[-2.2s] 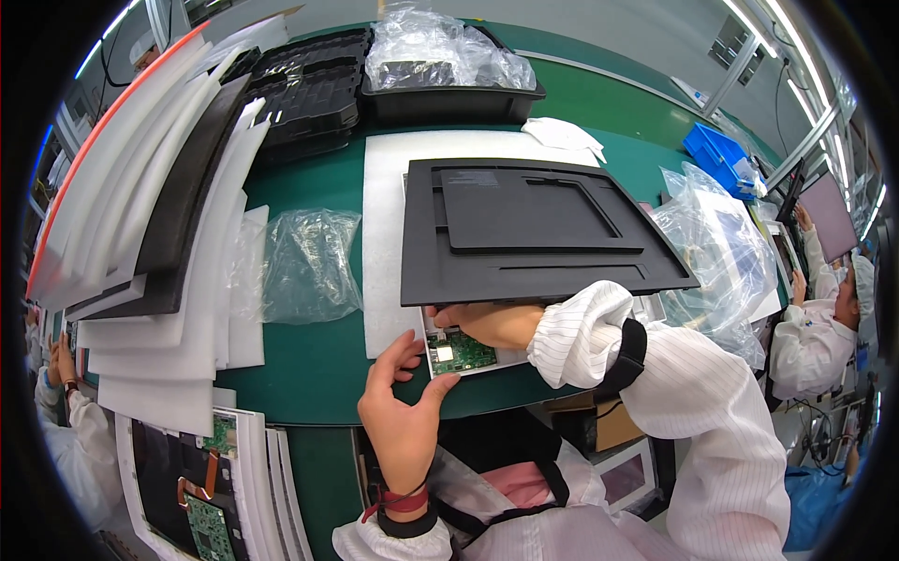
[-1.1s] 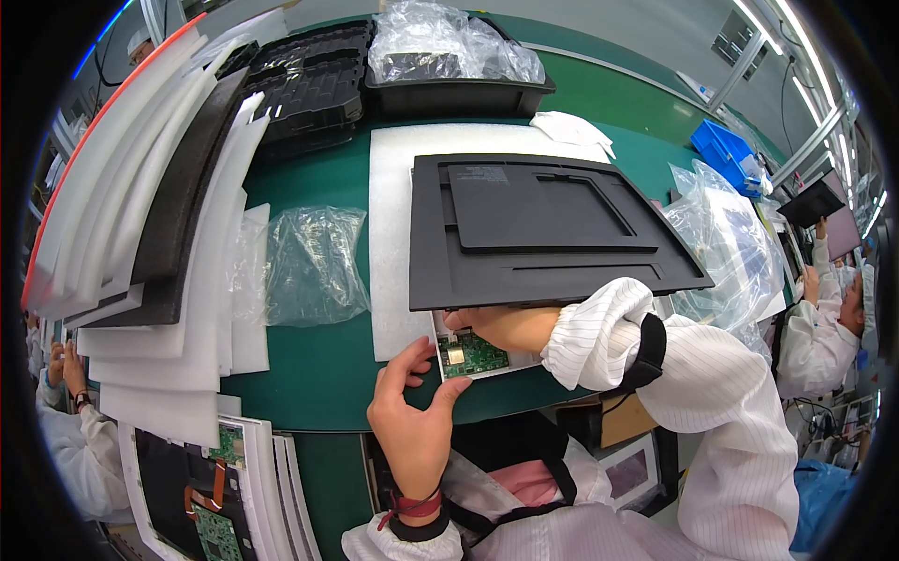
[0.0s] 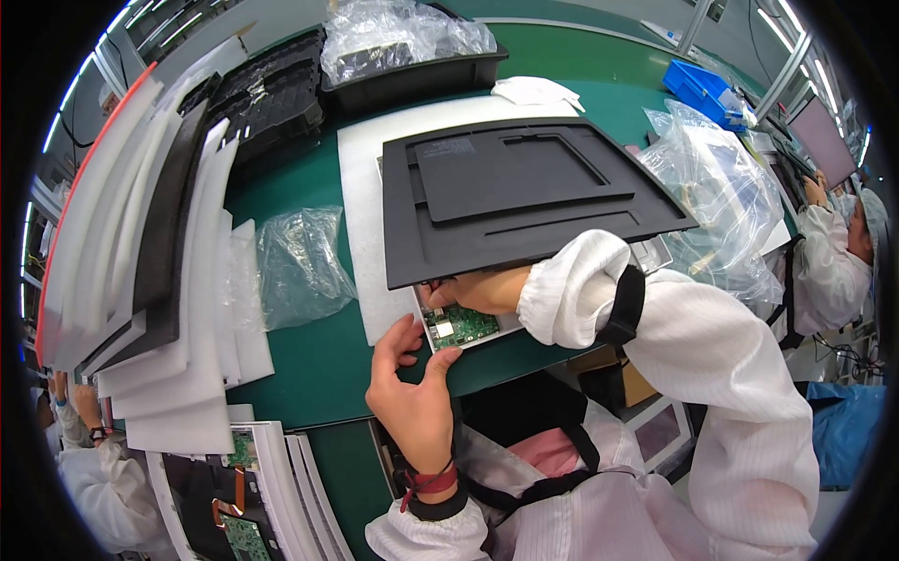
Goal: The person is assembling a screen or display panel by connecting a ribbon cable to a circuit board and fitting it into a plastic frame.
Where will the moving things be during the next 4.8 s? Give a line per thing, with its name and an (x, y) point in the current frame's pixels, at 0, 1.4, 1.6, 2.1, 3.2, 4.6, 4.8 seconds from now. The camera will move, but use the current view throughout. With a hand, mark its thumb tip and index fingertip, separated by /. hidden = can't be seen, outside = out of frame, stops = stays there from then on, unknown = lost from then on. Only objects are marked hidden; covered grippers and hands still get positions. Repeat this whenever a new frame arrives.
black plastic back cover: (517, 192) (528, 172) (525, 174) (550, 197) (550, 210) (537, 216) (538, 210)
white display frame with screen and circuit board: (485, 325) (538, 314) stops
left hand: (451, 348)/(408, 321) (397, 274)/(380, 251) (404, 276)/(395, 252) (430, 309)/(416, 278) (408, 296)/(402, 266) (438, 346)/(417, 309) (430, 335)/(411, 304)
right hand: (433, 303)/(437, 304) (591, 241)/(580, 228) (604, 241)/(596, 227) (630, 276)/(624, 264) (643, 254)/(631, 239) (608, 298)/(603, 287) (601, 293)/(595, 281)

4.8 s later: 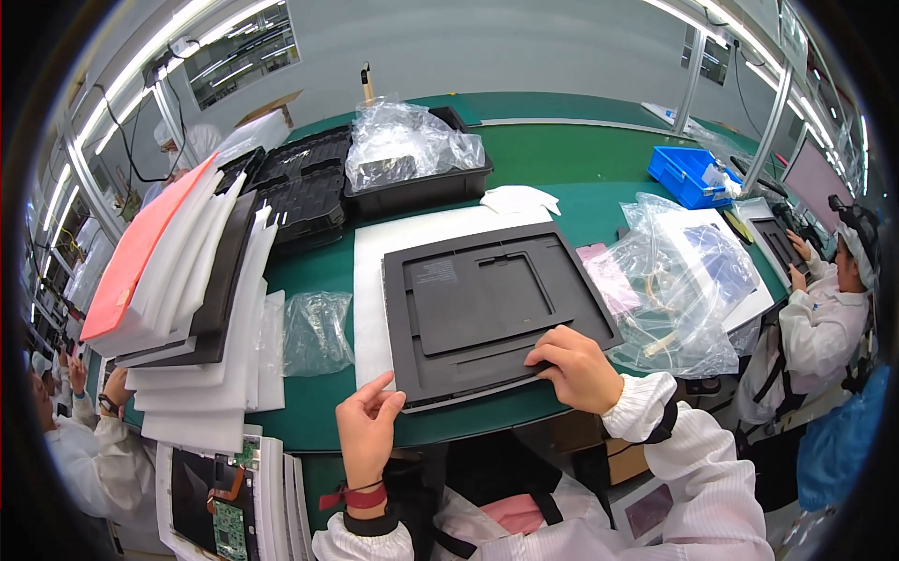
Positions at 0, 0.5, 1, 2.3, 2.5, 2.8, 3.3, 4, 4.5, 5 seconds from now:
black plastic back cover: (490, 307) (490, 307) (467, 309) (479, 313) (479, 314) (481, 313) (492, 309) (510, 304) (502, 296) (568, 303)
left hand: (402, 397)/(391, 373) (400, 398)/(388, 372) (389, 372)/(384, 356) (397, 352)/(391, 345) (397, 348)/(394, 342) (401, 353)/(393, 343) (391, 376)/(376, 351) (401, 325)/(400, 307) (433, 362)/(415, 338) (620, 453)/(618, 400)
right hand: (545, 373)/(536, 363) (544, 373)/(533, 364) (549, 369)/(538, 357) (541, 375)/(534, 365) (542, 376)/(535, 365) (537, 379)/(530, 368) (534, 347)/(535, 316) (520, 350)/(521, 319) (502, 355)/(503, 322) (703, 299)/(700, 283)

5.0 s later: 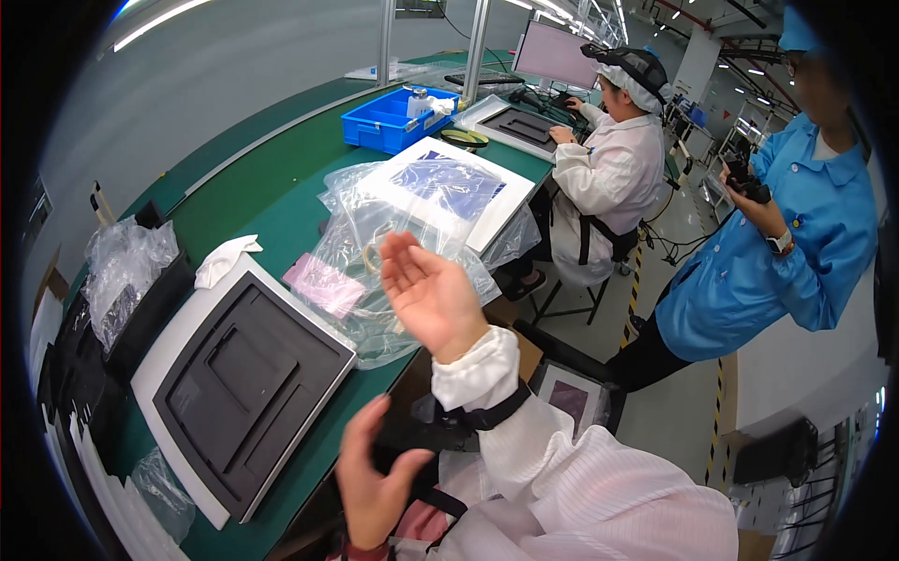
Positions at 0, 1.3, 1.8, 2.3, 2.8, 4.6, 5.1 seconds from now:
left hand: (428, 451)/(385, 407) (566, 504)/(574, 484) (543, 463)/(546, 449) (512, 436)/(510, 432) (496, 444)/(486, 440) unknown
right hand: (416, 248)/(404, 234) (781, 480)/(769, 484) (803, 432)/(796, 439) (763, 314)/(765, 320) (630, 263)/(622, 263) (346, 290)/(322, 300) (349, 224)/(328, 224)

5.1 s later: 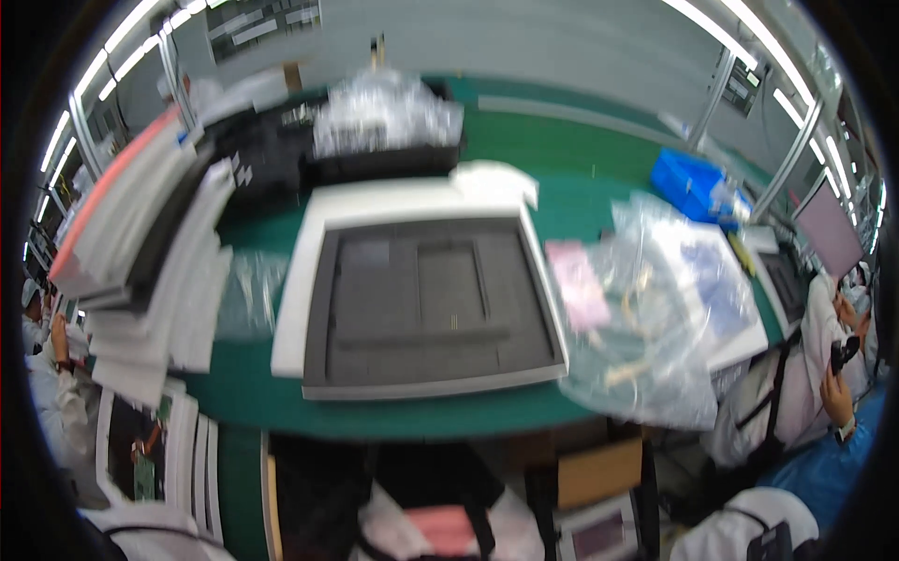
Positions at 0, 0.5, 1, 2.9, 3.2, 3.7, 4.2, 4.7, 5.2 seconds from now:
small black cover plate: hidden hidden hidden (616, 240) (612, 236) (533, 373) (518, 328) (574, 298) (576, 300)
large clear plastic bag: (649, 320) (649, 320) (637, 319) (695, 289) stops
white USB cable: hidden hidden hidden (623, 348) (623, 348) (623, 348) (602, 370) (608, 358) (609, 348)
right hand: (711, 271)/(685, 252) (723, 264)/(712, 237) (611, 331)/(618, 326) (611, 265)/(615, 215) (609, 272)/(621, 190) (584, 413)/(556, 391) (599, 360)/(596, 359) (609, 350)/(602, 350) (608, 349)/(601, 350)

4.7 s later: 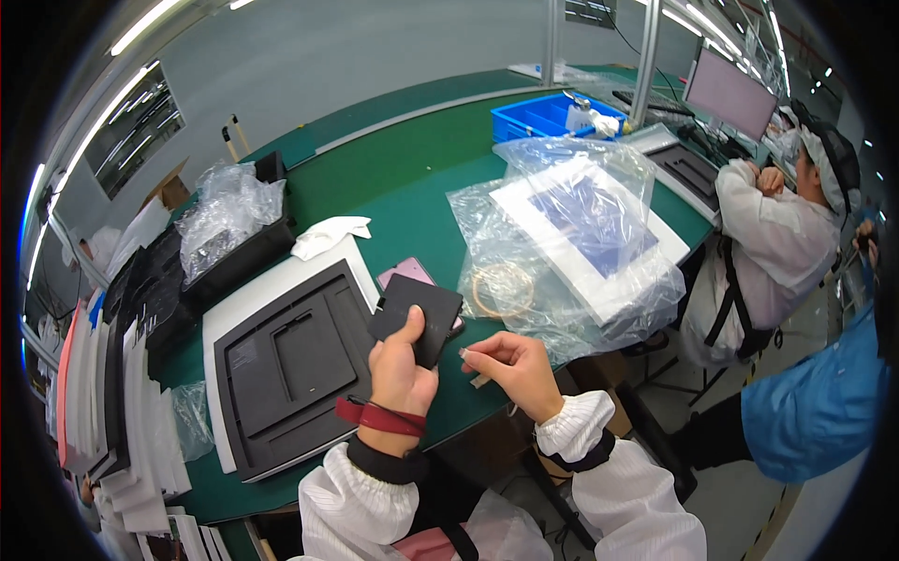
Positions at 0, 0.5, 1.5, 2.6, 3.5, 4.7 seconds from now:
small black cover plate: (416, 318) (426, 316) (430, 300) (391, 333) (265, 304) (324, 372)
white USB cable: (472, 363) (465, 355) (454, 356) (467, 359) (448, 360) (482, 370)
left hand: (415, 307)/(418, 301) (425, 309)/(425, 302) (432, 304)/(426, 284) (375, 312)/(379, 299) (254, 283)/(243, 257) (308, 379)/(289, 346)
right hand: (470, 355)/(470, 355) (468, 355)/(465, 357) (454, 357)/(456, 353) (460, 360)/(460, 356) (448, 366)/(450, 357) (379, 389)/(378, 361)

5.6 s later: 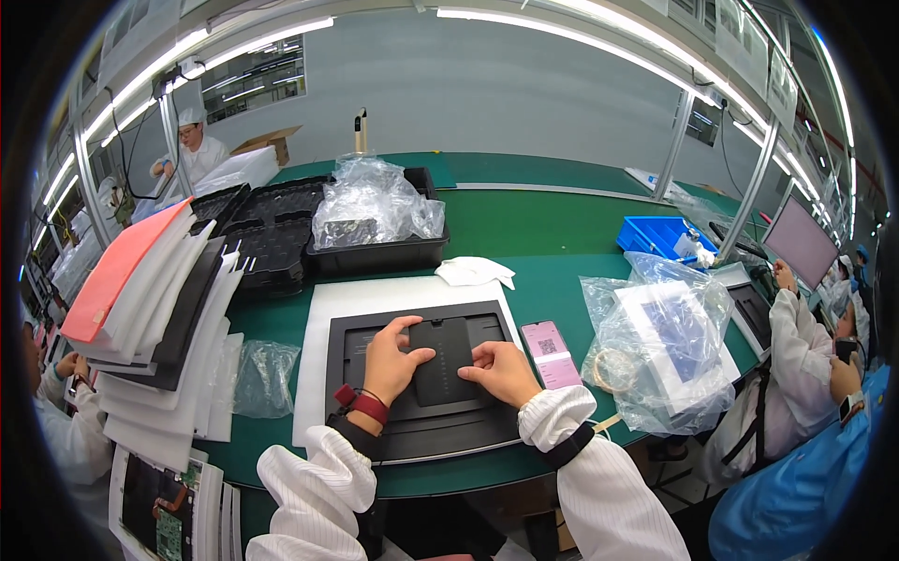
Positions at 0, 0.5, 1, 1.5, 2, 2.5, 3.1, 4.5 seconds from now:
white display frame with screen and circuit board: hidden hidden hidden hidden hidden (429, 448) (432, 277) (420, 368)
left hand: (432, 355)/(419, 321) (434, 365)/(419, 337) (433, 367)/(425, 344) (436, 367)/(429, 342) (422, 368)/(414, 344) (385, 464)/(382, 441) (339, 272)/(345, 254) (338, 407)/(317, 396)
right hand: (461, 372)/(473, 362) (469, 383)/(480, 354) (470, 363)/(453, 340) (469, 363)/(451, 337) (467, 363)/(452, 338) (481, 445)/(475, 430) (525, 285)/(543, 241) (507, 342)/(505, 343)

